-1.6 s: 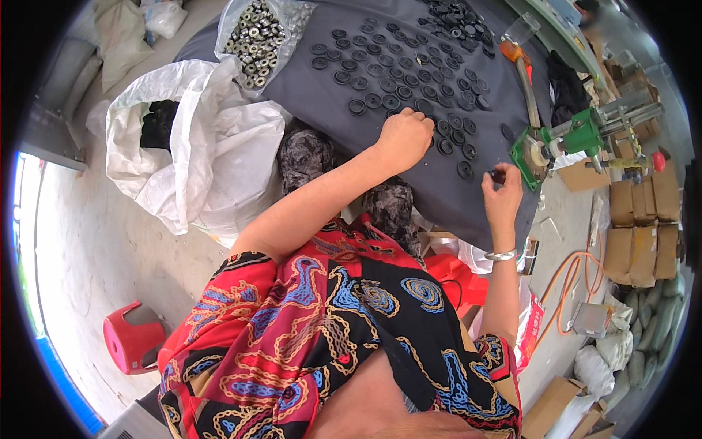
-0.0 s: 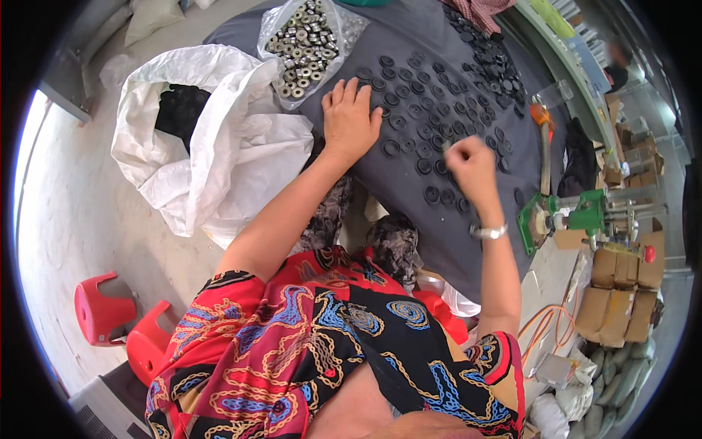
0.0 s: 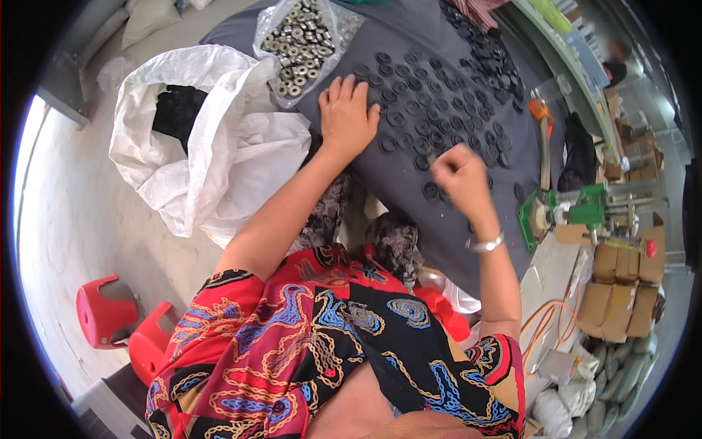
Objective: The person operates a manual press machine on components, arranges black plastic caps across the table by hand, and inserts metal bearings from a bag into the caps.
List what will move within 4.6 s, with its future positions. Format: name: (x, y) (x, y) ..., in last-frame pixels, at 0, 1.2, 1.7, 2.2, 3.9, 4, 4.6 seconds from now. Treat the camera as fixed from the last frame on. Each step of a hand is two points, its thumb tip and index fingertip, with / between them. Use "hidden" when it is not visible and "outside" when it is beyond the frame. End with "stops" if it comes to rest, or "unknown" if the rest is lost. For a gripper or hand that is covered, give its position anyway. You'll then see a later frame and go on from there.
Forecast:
black plastic cap: hidden hidden (505, 156) (504, 178) (500, 184) stops
right hand: (438, 168)/(438, 167) (506, 185)/(503, 191) (506, 157)/(512, 148) (514, 172)/(512, 169) (496, 260)/(519, 259) (496, 261)/(519, 260) (563, 209)/(568, 209)

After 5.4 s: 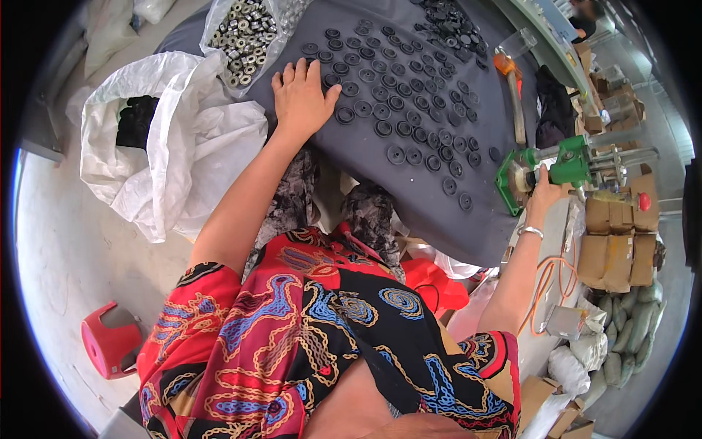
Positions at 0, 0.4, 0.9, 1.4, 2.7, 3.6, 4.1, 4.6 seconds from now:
black plastic cap: (495, 155) (495, 155) (495, 155) (495, 155) (495, 155) (498, 150) (500, 148) (486, 128)
black plastic cap: hidden hidden hidden hidden (440, 145) (449, 121) hidden hidden
right hand: (543, 164)/(549, 164) (544, 171)/(555, 176) (447, 215)/(480, 203) (469, 167)/(481, 156) (434, 148)/(436, 139) (455, 117)/(454, 116) (494, 151)/(497, 137) (476, 131)/(482, 124)

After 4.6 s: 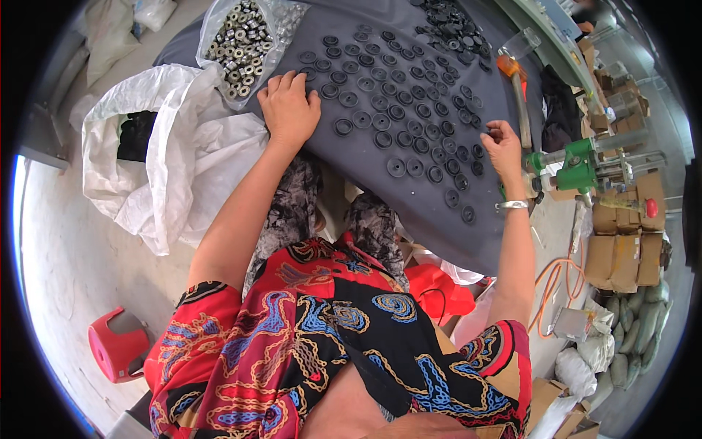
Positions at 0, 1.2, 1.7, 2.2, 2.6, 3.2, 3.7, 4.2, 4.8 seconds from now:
black plastic cap: hidden hidden hidden hidden hidden hidden (459, 75) (466, 71) (508, 77)
right hand: (481, 136)/(487, 129) (477, 112)/(469, 101) (474, 104)/(475, 98) (479, 103)/(482, 98) (474, 92)/(474, 88) (449, 75)/(450, 64) (462, 79)/(456, 66) (465, 78)/(463, 64) (497, 81)/(504, 65)

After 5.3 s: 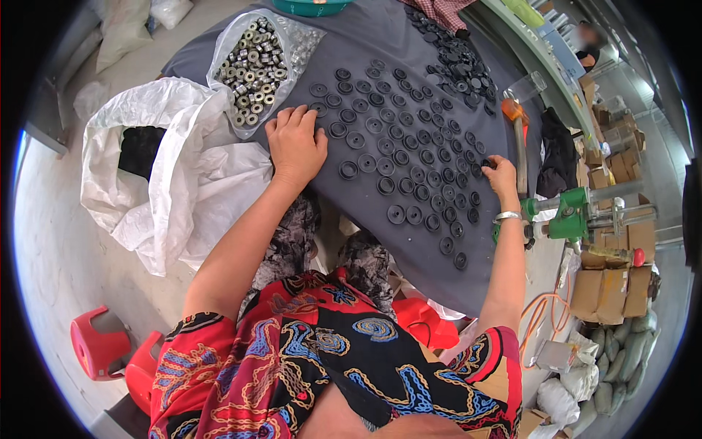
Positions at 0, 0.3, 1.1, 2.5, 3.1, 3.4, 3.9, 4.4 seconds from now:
black plastic cap: hidden hidden hidden hidden (431, 70) (430, 69) (374, 60) (347, 72)
right hand: (485, 167)/(489, 156) (479, 148)/(486, 136) (432, 79)/(437, 70) (483, 123)/(483, 114) (431, 81)/(435, 76) (425, 74)/(431, 64) (376, 66)/(376, 59) (446, 88)/(453, 89)

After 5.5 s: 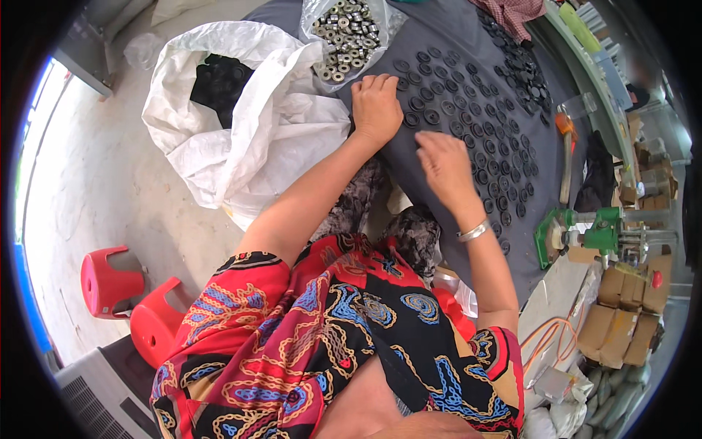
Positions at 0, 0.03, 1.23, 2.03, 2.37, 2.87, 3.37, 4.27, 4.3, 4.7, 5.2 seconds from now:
black plastic cap: hidden hidden (505, 221) (497, 267) (492, 287) (507, 219) hidden hidden hidden hidden hidden
left hand: (395, 97)/(398, 81) (396, 97)/(398, 82) (392, 95)/(394, 82) (392, 90)/(394, 77) (387, 92)/(389, 80) (390, 94)/(392, 81) (392, 96)/(394, 82) (370, 36)/(371, 25) (366, 36)/(366, 25) (375, 43)/(359, 26) (373, 37)/(364, 24)
right hand: (427, 148)/(425, 133) (421, 157)/(419, 140) (502, 216)/(512, 216) (437, 333)/(443, 331) (483, 293)/(490, 285) (504, 223)/(525, 215) (483, 193)/(512, 177) (505, 237)/(524, 230) (499, 235)/(519, 227) (495, 234)/(515, 227) (494, 234)/(513, 227)

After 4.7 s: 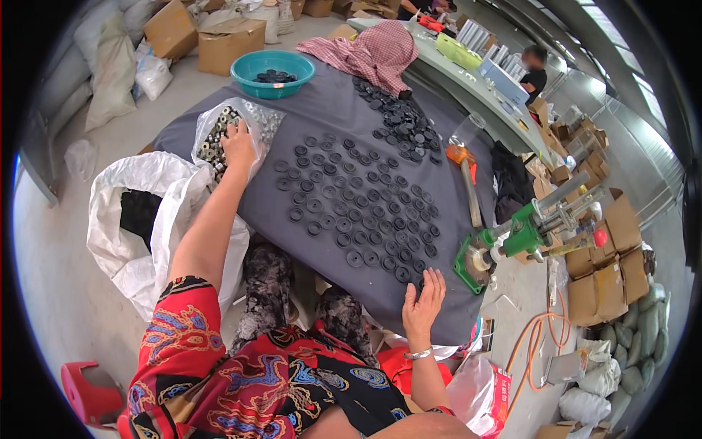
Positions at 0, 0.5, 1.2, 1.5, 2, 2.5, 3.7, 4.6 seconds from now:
handful of metal bearings: hidden (232, 129) (231, 126) (240, 127) (283, 251) (280, 248) (270, 251) (266, 248)
metal bearing: hidden hidden hidden hidden hidden (291, 234) (286, 185) (292, 187)
left hand: (260, 146)/(244, 133) (258, 141)/(248, 130) (231, 115)/(233, 108) (234, 115)/(237, 111) (285, 229)/(283, 225) (276, 225)/(276, 227) (263, 229)/(272, 227) (256, 225)/(269, 229)
right hand: (410, 285)/(426, 271) (410, 284)/(425, 272) (407, 281)/(423, 270) (415, 280)/(426, 268) (295, 251)/(294, 231) (284, 240)/(283, 227) (282, 196)/(284, 188) (295, 165)/(293, 157)

